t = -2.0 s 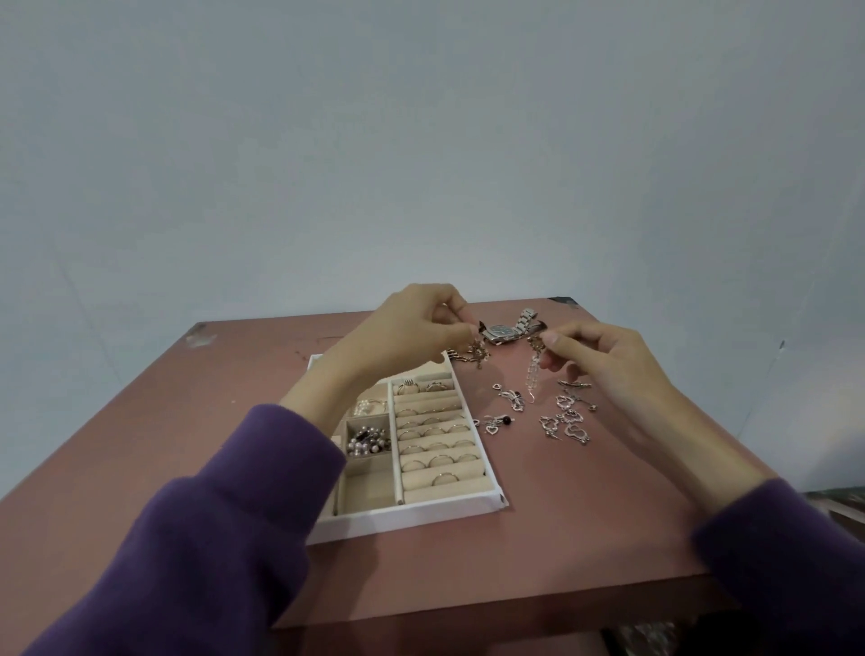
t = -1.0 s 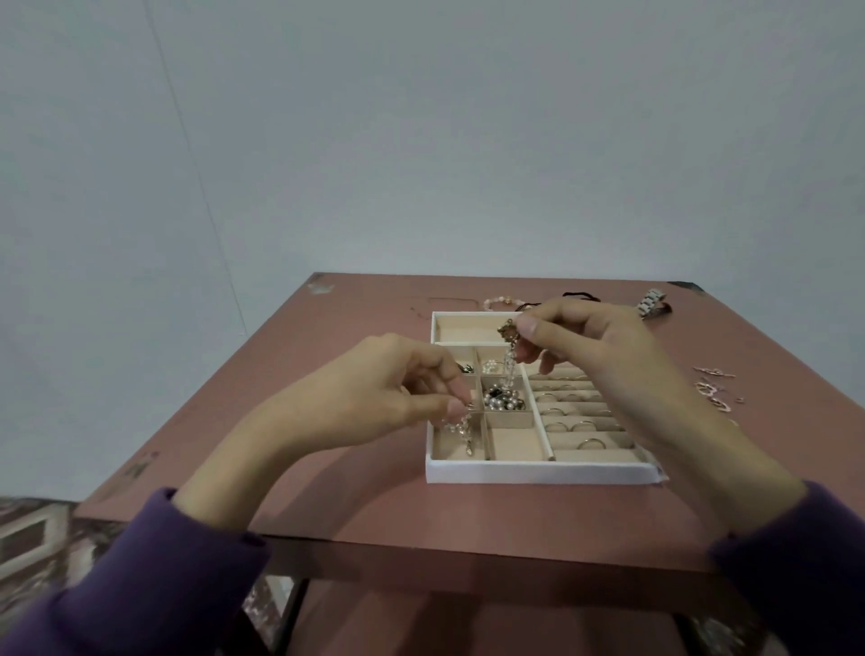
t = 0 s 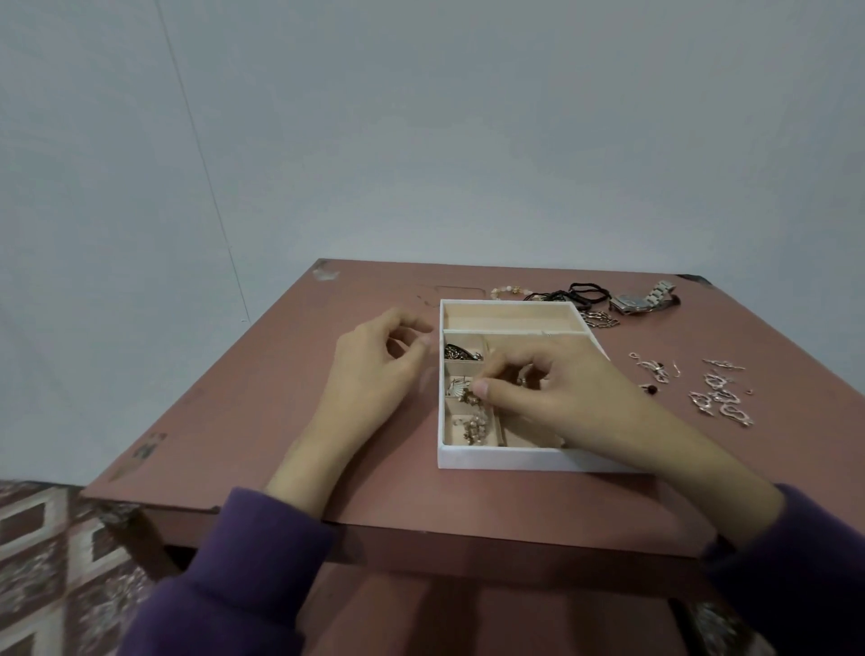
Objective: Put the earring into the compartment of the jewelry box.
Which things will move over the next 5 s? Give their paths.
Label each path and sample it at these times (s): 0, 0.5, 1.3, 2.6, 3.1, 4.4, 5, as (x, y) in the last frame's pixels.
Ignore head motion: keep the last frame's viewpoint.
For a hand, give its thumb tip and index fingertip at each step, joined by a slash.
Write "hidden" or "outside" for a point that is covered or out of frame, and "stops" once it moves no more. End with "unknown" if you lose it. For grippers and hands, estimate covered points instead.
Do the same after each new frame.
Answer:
gold crystal drop earring: (476, 408) (461, 429) hidden hidden hidden hidden hidden
black bead heart earring: (649, 390) (649, 390) (649, 390) (656, 374) (658, 351) (650, 342) (652, 332)
black bead heart earring: (654, 368) (654, 368) (654, 368) (654, 368) (654, 368) (665, 372) (675, 354)
left hand: (429, 336)/(439, 333) (424, 336)/(435, 328) (637, 323)/(649, 309) (633, 341)/(653, 351) (640, 321)/(655, 315) (634, 314)/(655, 305) (636, 306)/(657, 298)
right hand: (471, 386)/(473, 402) (455, 425)/(453, 428) (740, 346)/(717, 342) (718, 356)/(693, 353) (654, 367)/(649, 364) (676, 373)/(676, 373) (678, 346)/(664, 330)

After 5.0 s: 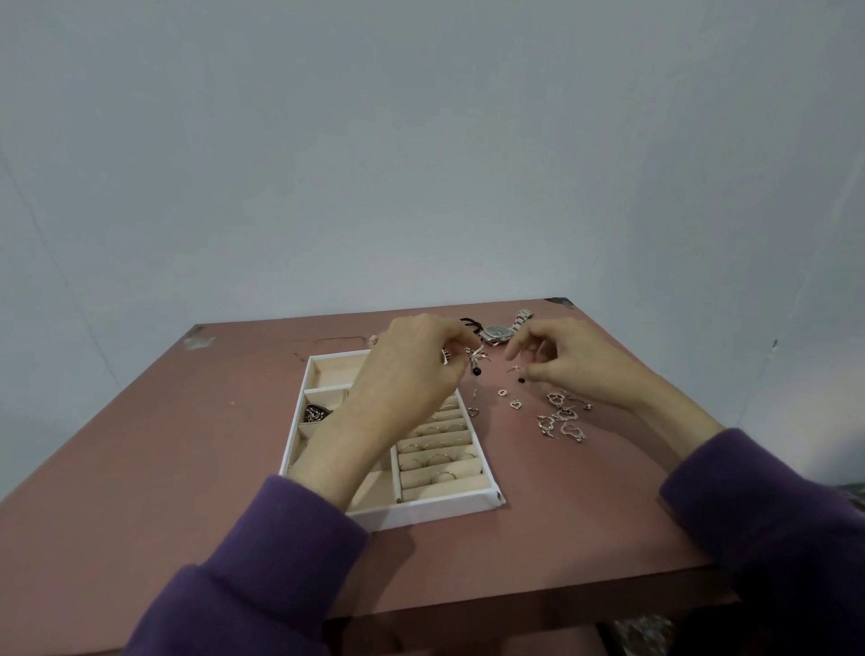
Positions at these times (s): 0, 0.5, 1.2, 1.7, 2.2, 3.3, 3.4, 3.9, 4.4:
black bead heart earring: (476, 372) (463, 343) (343, 406) (309, 412) (317, 389) (356, 441) (356, 441) hidden hidden
black bead heart earring: (519, 383) (501, 353) (399, 366) (367, 377) (368, 375) (357, 413) (359, 424) (359, 436) hidden
left hand: (465, 348)/(485, 337) (450, 322)/(470, 311) (336, 384)/(362, 377) (305, 390)/(329, 387) (316, 364)/(340, 361) (301, 372)/(302, 358) (300, 373)/(301, 361) (299, 377)/(305, 366) (414, 367)/(428, 349)
right hand: (522, 374)/(505, 362) (502, 335)/(495, 319) (398, 337)/(391, 317) (370, 350)/(357, 330) (373, 345)/(359, 330) (359, 401)/(345, 390) (367, 410)/(349, 403) (378, 412)/(342, 419) (524, 367)/(495, 369)

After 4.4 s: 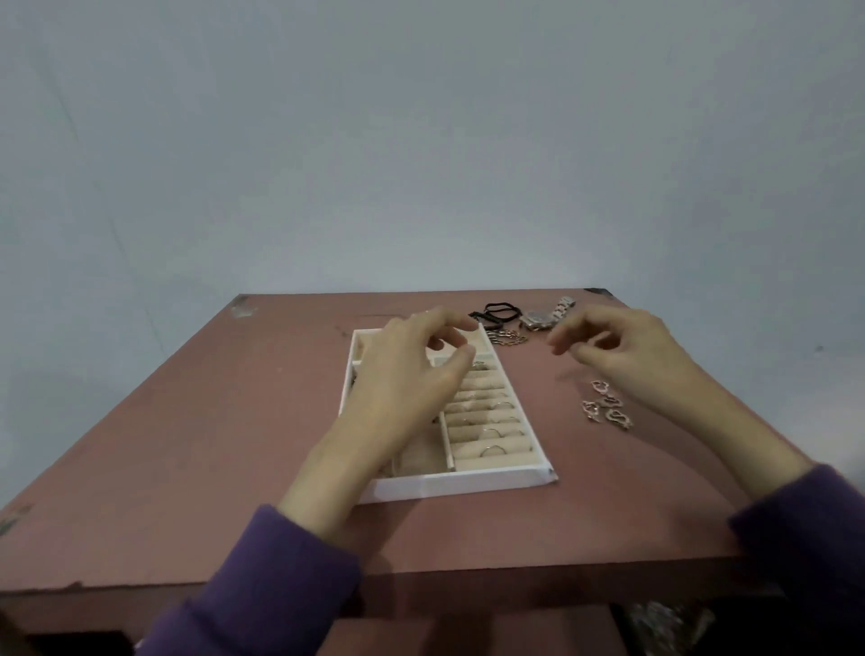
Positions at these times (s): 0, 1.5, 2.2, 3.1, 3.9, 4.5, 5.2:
silver heart earring: (592, 410) (579, 408) (571, 383) (422, 418) (418, 460) stops
silver heart earring: (618, 418) (619, 413) (603, 410) (471, 374) (424, 428) (416, 450) hidden
left hand: (470, 341)/(485, 325) (584, 412)/(573, 397) (576, 385)/(576, 383) (432, 422)/(431, 420) (381, 358)/(393, 352) (354, 352)/(364, 337) (487, 337)/(503, 328)
right hand: (575, 350)/(550, 349) (608, 420)/(639, 416) (608, 409)/(621, 416) (470, 351)/(468, 363) (417, 407)/(419, 412) (406, 435)/(411, 440) (567, 366)/(547, 370)

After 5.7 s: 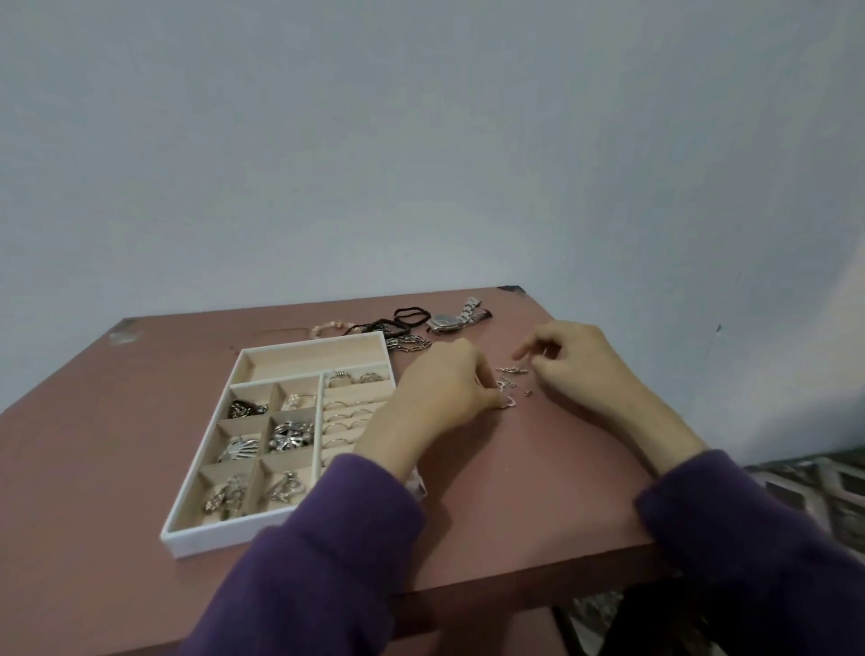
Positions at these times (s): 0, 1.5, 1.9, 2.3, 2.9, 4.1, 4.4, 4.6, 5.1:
silver heart earring: (506, 402) (480, 407) (478, 409) (479, 402) (330, 415) (272, 497) hidden hidden hidden
silver heart earring: (504, 385) (496, 395) (495, 354) (492, 359) (432, 359) (265, 476) (260, 497) (262, 496) (274, 492)
left hand: (513, 399)/(498, 392) (479, 410)/(477, 400) (485, 409)/(478, 398) (490, 413)/(481, 404) (350, 414)/(346, 405) (210, 363)/(217, 352) (215, 366)/(221, 357) (215, 369)/(219, 357) (220, 375)/(228, 359)
right hand: (536, 358)/(510, 360) (485, 404)/(490, 397) (492, 350)/(503, 357) (487, 357)/(499, 362) (430, 360)/(437, 360) (262, 470)/(269, 464) (247, 504)/(256, 493) (255, 500)/(260, 491) (279, 461)/(277, 454)

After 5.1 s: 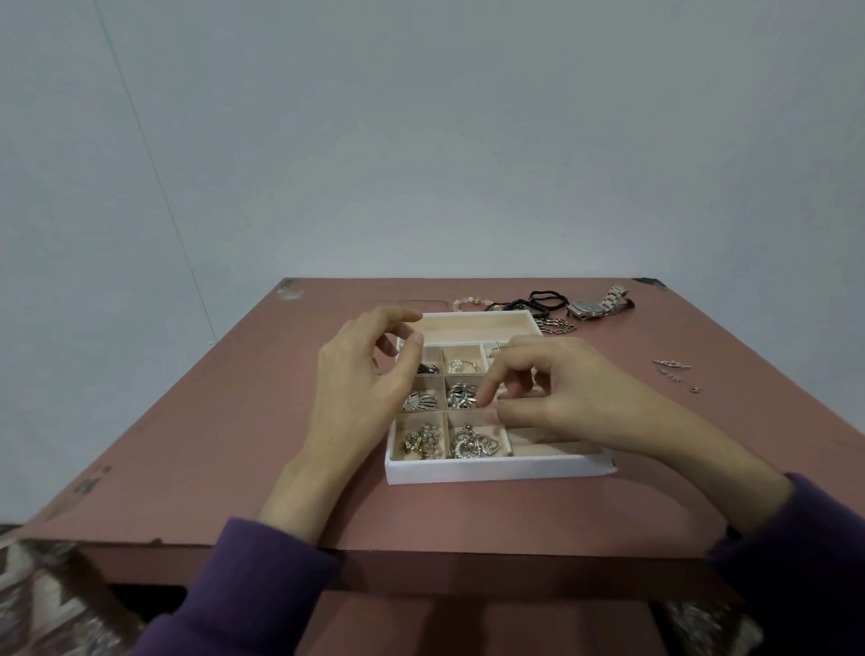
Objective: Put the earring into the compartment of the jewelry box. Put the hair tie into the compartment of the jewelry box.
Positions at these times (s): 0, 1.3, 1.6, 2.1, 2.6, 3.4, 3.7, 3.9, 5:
white jewelry box: (488, 396) (488, 396) (488, 396) (488, 396) (488, 396) (488, 396) (488, 396) (488, 396) (509, 418)
thin chain star earrings: (673, 368) (686, 365) (698, 338) (606, 287) (465, 318) (458, 337) (455, 351) (484, 360) (484, 360)
left hand: (421, 332)/(428, 318) (639, 340)/(667, 335) (605, 332)/(635, 321) (421, 310)/(441, 291) (395, 320)/(411, 304) (397, 313)/(414, 301) (398, 313)/(415, 300) (397, 313)/(414, 300) (421, 327)/(430, 320)
right hand: (476, 415)/(477, 409) (677, 360)/(688, 374) (696, 304)/(691, 318) (589, 244)/(587, 258) (479, 283)/(475, 292) (465, 317)/(467, 324) (455, 340)/(456, 346) (451, 342)/(454, 345) (571, 340)/(552, 336)

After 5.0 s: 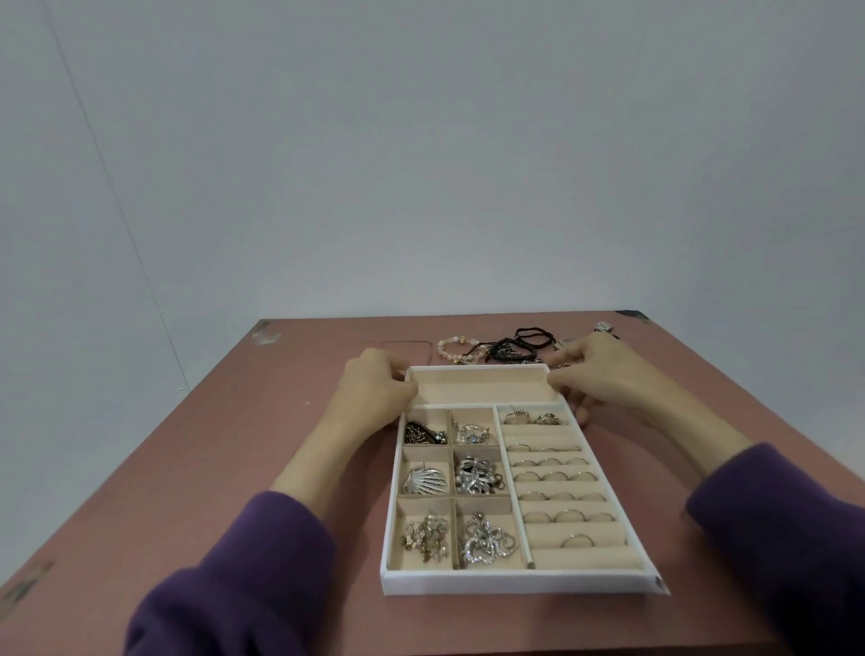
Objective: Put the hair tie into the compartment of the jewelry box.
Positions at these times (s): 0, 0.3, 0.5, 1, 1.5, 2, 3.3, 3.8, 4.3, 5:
black braided hair tie: (510, 352) (510, 352) (510, 352) (517, 330) (462, 320) (462, 390) (443, 398) stops
black cord hair tie: (534, 337) (534, 337) (534, 337) (534, 337) (534, 337) (534, 337) (529, 335) (508, 300) (436, 374) (440, 391)
left hand: (406, 376)/(415, 366) (421, 367)/(418, 360) (426, 333)/(437, 324) (427, 329)/(442, 320) (453, 319)/(461, 312) (461, 374)/(469, 371) (441, 391)/(434, 378) (444, 379)/(438, 368) (403, 341)/(417, 328) (434, 363)/(427, 364)
right hand: (562, 385)/(542, 380) (558, 365)/(542, 351) (522, 347)/(514, 347) (524, 314)/(519, 317) (474, 298)/(472, 306) (488, 301)/(484, 309) (532, 338)/(529, 332) (517, 293)/(510, 294) (451, 368)/(442, 370) (447, 383)/(448, 385)

